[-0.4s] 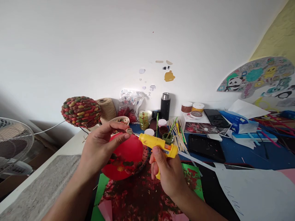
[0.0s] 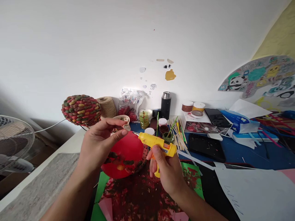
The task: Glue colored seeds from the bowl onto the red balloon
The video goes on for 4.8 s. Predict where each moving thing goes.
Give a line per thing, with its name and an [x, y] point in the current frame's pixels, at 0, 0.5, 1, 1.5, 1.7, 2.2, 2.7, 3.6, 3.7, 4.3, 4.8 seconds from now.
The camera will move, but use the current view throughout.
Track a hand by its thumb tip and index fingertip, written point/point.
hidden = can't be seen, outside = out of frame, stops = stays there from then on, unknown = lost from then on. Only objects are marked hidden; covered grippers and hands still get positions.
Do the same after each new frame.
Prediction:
yellow hot glue gun: [157, 144] [156, 147] [151, 150] [150, 148] [152, 148] [150, 147] [150, 147] [148, 149] [148, 149] [148, 149] [152, 143]
red balloon: [124, 155] [124, 155] [124, 155] [124, 155] [124, 155] [124, 155] [124, 155] [124, 150] stops
small painted seed shell: [127, 127] [115, 119] [103, 114] [79, 142] [83, 152] [96, 152] [96, 153] [101, 148] [102, 146] hidden hidden
left hand: [128, 128]/[122, 124] [120, 119]/[112, 116] [107, 115]/[99, 112] [82, 143]/[76, 140] [84, 153]/[81, 151] [92, 158]/[97, 155] [96, 157]/[96, 159] [99, 153]/[102, 153] [100, 152]/[104, 149] [102, 148]/[103, 134] [106, 152]/[110, 137]
right hand: [154, 142]/[147, 159] [153, 149]/[141, 161] [147, 153]/[139, 165] [146, 150]/[140, 161] [147, 150]/[141, 159] [147, 150]/[141, 159] [146, 150]/[141, 159] [144, 151]/[140, 161] [144, 152]/[140, 161] [144, 151]/[139, 161] [149, 145]/[143, 154]

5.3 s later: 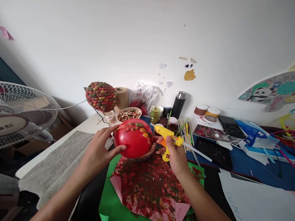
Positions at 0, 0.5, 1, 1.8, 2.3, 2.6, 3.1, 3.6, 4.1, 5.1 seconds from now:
yellow hot glue gun: [168, 136] [176, 133] [166, 137] [175, 135] [176, 135] [176, 137] [174, 138] [172, 138] [173, 136] [183, 134]
red balloon: [134, 138] [137, 139] [137, 137] [139, 137] stops
dark painted seed shell: hidden hidden hidden hidden hidden hidden hidden [126, 112] [144, 121] [174, 134]
left hand: [126, 144]/[119, 125] [129, 139]/[125, 127] [128, 139]/[123, 125] [131, 135]/[127, 120] [116, 119]/[115, 113] [126, 115]/[125, 116] [130, 117]/[129, 113] [129, 112]/[125, 113] [144, 119]/[139, 120] [179, 139]/[173, 136]
right hand: [166, 134]/[157, 143] [174, 133]/[161, 139] [164, 137]/[154, 142] [174, 135]/[161, 143] [173, 135]/[162, 144] [175, 136]/[164, 141] [173, 138]/[161, 143] [170, 138]/[159, 144] [169, 136]/[160, 142] [173, 132]/[166, 137]

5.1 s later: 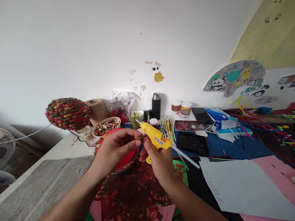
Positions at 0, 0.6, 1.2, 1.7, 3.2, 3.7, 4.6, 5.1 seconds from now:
yellow hot glue gun: [154, 135] [155, 133] [159, 131] [160, 130] [146, 141] stops
dark painted seed shell: [142, 139] [139, 151] [144, 159] [123, 137] [119, 130] stops
left hand: [145, 142]/[143, 140] [139, 153]/[140, 149] [145, 160]/[147, 158] [126, 140]/[124, 136] [120, 131]/[117, 127] stops
right hand: [142, 136]/[141, 142] [152, 133]/[141, 141] [159, 128]/[145, 136] [160, 128]/[145, 137] [142, 143]/[137, 155] [142, 142]/[140, 157] stops

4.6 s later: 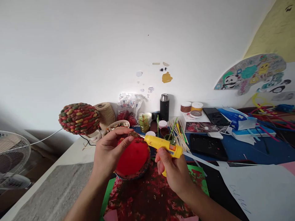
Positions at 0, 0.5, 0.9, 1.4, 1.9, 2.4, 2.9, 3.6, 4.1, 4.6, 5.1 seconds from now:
left hand: [134, 136]/[131, 132] [135, 136]/[131, 132] [134, 136]/[130, 132] [135, 137]/[131, 132] [135, 137]/[131, 133] [136, 138]/[133, 133] [137, 139]/[134, 134] [137, 139]/[133, 134] [137, 138]/[133, 133] [138, 139]/[134, 134] [140, 139]/[136, 134]

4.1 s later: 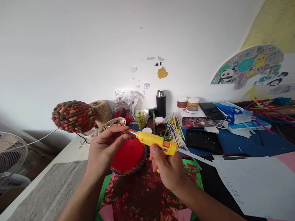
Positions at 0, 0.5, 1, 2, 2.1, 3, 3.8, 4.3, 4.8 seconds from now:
yellow hot glue gun: [155, 141] [155, 141] [155, 141] [154, 142] [154, 142] [155, 141] [158, 139] [163, 134] [163, 133]
dark painted seed shell: [128, 133] [129, 133] [129, 133] [130, 134] [130, 134] [131, 134] [130, 133] [66, 132] [104, 133]
left hand: [129, 134]/[126, 128] [130, 134]/[127, 129] [132, 134]/[129, 129] [133, 134]/[130, 130] [133, 134]/[130, 130] [133, 135]/[131, 130] [130, 134]/[128, 131] [72, 129]/[57, 128] [101, 134]/[99, 129]
right hand: [151, 143]/[152, 160] [151, 143]/[151, 161] [151, 143]/[152, 161] [149, 144]/[150, 163] [149, 144]/[149, 162] [150, 144]/[150, 162] [155, 140]/[151, 156] [160, 134]/[153, 149] [160, 133]/[152, 147]

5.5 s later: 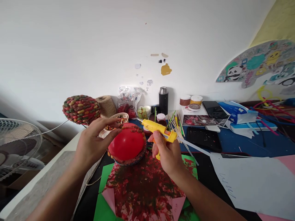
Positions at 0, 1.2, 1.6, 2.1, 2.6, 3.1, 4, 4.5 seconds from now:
yellow hot glue gun: [158, 129] [154, 131] [152, 132] [151, 134] [151, 134] [149, 134] [152, 135] [153, 134]
dark painted seed shell: [122, 125] [127, 129] [129, 129] [129, 129] [128, 128] [127, 129] stops
left hand: [120, 127]/[121, 123] [125, 128]/[128, 129] [125, 128]/[129, 128] [123, 129]/[129, 128] [124, 129]/[128, 129] [122, 129]/[126, 129] [110, 139]/[110, 141] [90, 128]/[98, 128]
right hand: [154, 129]/[149, 142] [151, 132]/[146, 145] [147, 134]/[144, 144] [145, 136]/[140, 141] [145, 136]/[139, 143] [144, 137]/[139, 143] [145, 136]/[143, 145] [147, 136]/[144, 146]

